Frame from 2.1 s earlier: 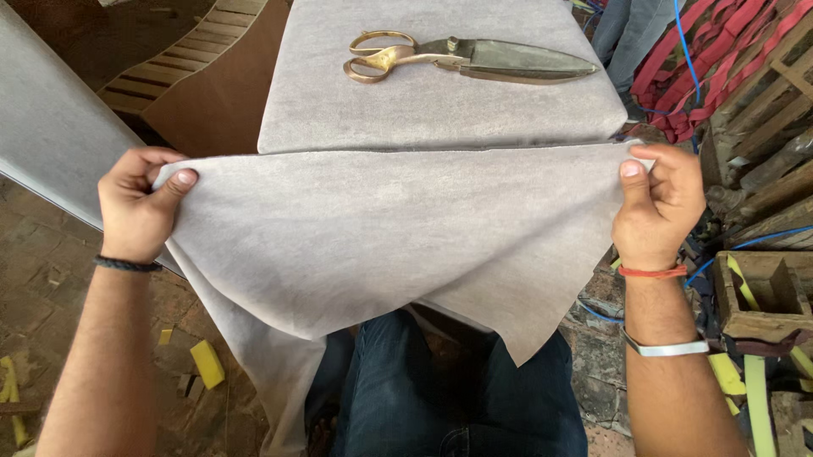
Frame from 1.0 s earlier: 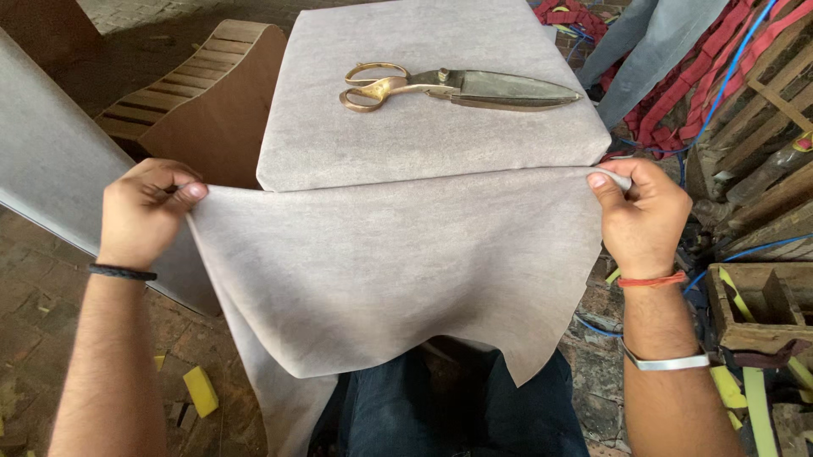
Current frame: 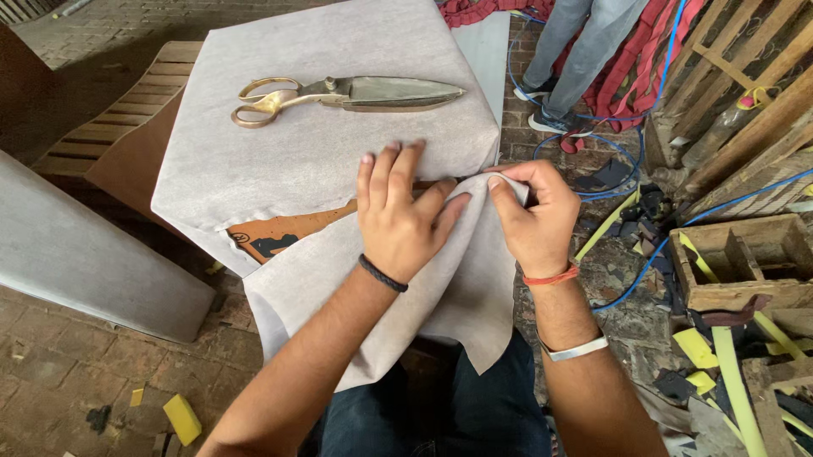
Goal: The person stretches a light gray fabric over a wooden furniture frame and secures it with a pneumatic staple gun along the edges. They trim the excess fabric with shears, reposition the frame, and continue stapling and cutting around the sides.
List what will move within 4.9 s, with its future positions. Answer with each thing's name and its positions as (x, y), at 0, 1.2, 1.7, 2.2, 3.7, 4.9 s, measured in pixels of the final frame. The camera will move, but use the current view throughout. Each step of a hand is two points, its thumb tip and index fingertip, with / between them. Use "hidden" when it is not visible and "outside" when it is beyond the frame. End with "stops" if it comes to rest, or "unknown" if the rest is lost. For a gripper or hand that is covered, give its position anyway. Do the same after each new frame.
light gray fabric sheet: (426, 286) (438, 255) (435, 239) (438, 255) (382, 278) (366, 269)
blue pneumatic staple gun: hidden hidden outside outside (518, 225) (332, 282)
left hand: (467, 200)/(448, 183) (452, 166)/(437, 133) (424, 177)/(408, 146) (456, 166)/(439, 134) (277, 287)/(267, 283) (220, 230)/(198, 228)
right hand: (493, 177)/(501, 175) (516, 172)/(530, 158) outside (767, 362)/outside (478, 239)/(497, 213) (301, 312)/(318, 304)

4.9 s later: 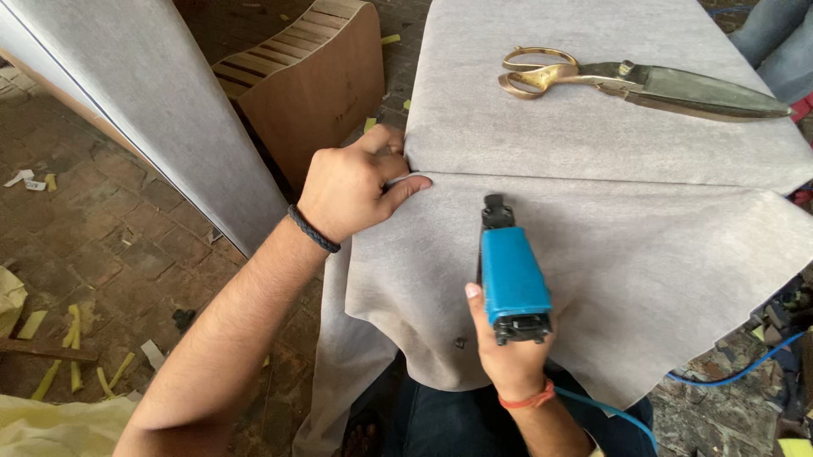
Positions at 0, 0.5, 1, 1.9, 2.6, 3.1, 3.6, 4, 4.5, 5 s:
light gray fabric sheet: (565, 273) (554, 273) (500, 270) (511, 269) (508, 273) (502, 271) (510, 250) stops
blue pneumatic staple gun: (512, 273) (457, 252) (576, 283) (672, 281) (608, 265) (579, 265) (688, 322) outside outside (804, 430)
left hand: (428, 188)/(400, 180) (426, 188)/(395, 180) (415, 182)/(384, 159) (547, 185)/(536, 132) (544, 187)/(545, 133) (474, 191)/(480, 124) (591, 333)/(610, 246) (716, 455)/(723, 381) (686, 428)/(694, 401) (676, 432)/(678, 409)
right hand: (470, 294)/(489, 290) (419, 269)/(436, 286) (528, 293)/(550, 286) (622, 284)/(648, 262) (560, 277)/(589, 261) (529, 274)/(552, 267) (662, 337)/(640, 281) outside outside outside

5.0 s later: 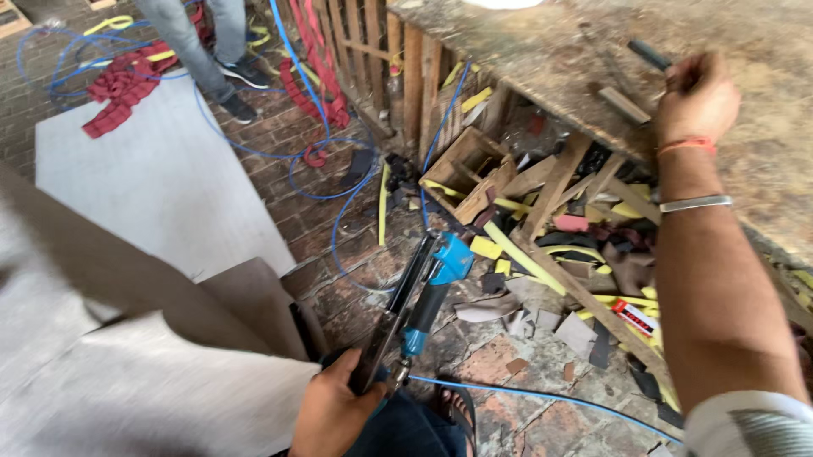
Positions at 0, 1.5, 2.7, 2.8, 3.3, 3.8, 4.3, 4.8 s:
blue pneumatic staple gun: (423, 294) (273, 368) (111, 449) (105, 454) outside outside outside outside
left hand: (385, 386)/(374, 366) outside/(232, 431) outside outside outside outside outside outside
right hand: (686, 66)/(685, 58) (298, 389)/(247, 372) outside outside outside outside outside outside

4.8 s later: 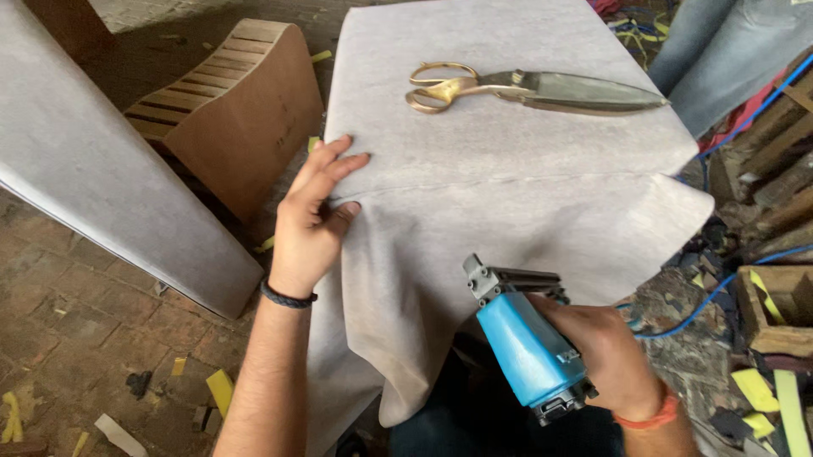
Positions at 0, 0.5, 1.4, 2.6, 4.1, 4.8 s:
light gray fabric sheet: (470, 241) (470, 241) (492, 276) (450, 271) (423, 268) (414, 283)
brass-handled shears: (523, 88) (523, 88) (523, 88) (508, 114) (498, 247) (340, 126)
blue pneumatic staple gun: (527, 340) (600, 423) hidden hidden hidden hidden
left hand: (355, 212)/(362, 159) (325, 205)/(348, 160) (349, 261)/(315, 213) (285, 241)/(285, 236) (270, 204)/(254, 203) (263, 210)/(242, 202)
right hand: (527, 358)/(517, 292) outside/(580, 394) outside/(557, 445) (541, 168)/(527, 113) (492, 328)/(507, 286) (422, 137)/(411, 80)

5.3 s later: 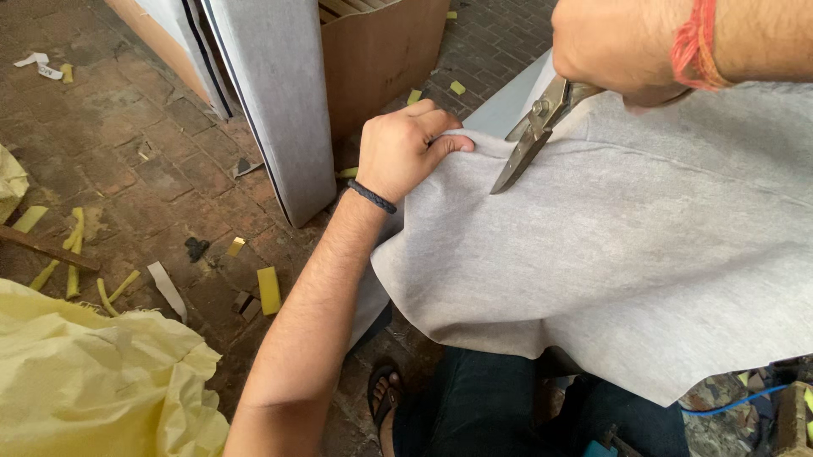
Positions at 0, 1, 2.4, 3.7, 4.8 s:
light gray fabric sheet: (591, 254) (580, 275) (588, 266) (592, 207) (594, 250)
brass-handled shears: (542, 117) (503, 188) (518, 165) (454, 277) hidden
left hand: (473, 143)/(454, 128) (456, 142)/(432, 129) (419, 151)/(396, 145) (409, 138)/(386, 131) (292, 108)/(287, 138)
right hand: (599, 152)/(601, 104) (567, 180)/(565, 145) (556, 187)/(551, 167) (490, 266)/(483, 255) (450, 302)/(448, 292)

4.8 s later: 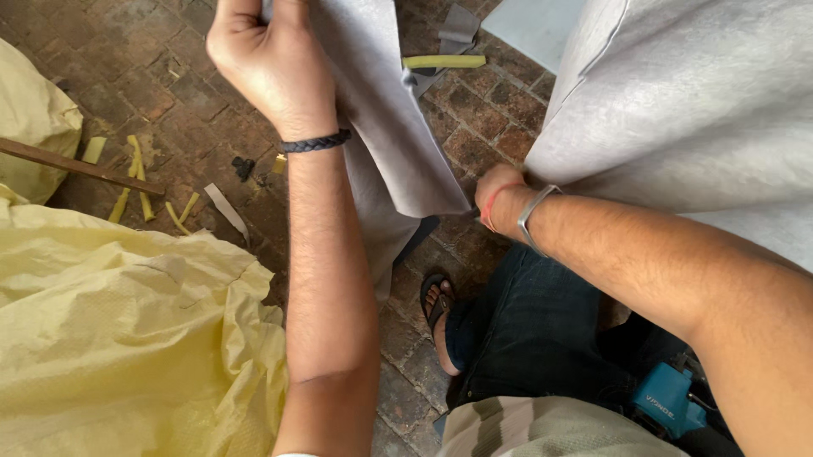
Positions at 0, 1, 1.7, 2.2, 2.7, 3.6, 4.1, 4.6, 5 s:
light gray fabric sheet: (686, 127) (686, 127) (686, 127) (686, 127) (686, 127) (750, 146) outside outside outside
brass-handled shears: hidden (645, 296) outside outside hidden hidden hidden hidden hidden
gray fabric offcut: (381, 140) (423, 216) (423, 216) (423, 216) (423, 216) (423, 216) (423, 216) (423, 216) hidden
left hand: outside/(284, 13) (489, 190)/(472, 163) (608, 273)/(612, 266) (622, 264)/(625, 259) (640, 231)/(630, 200) (567, 165)/(541, 146) (734, 21)/(634, 52) outside (682, 165)/(798, 71)
right hand: (508, 214)/(506, 201) (640, 335)/(665, 324) outside outside unknown

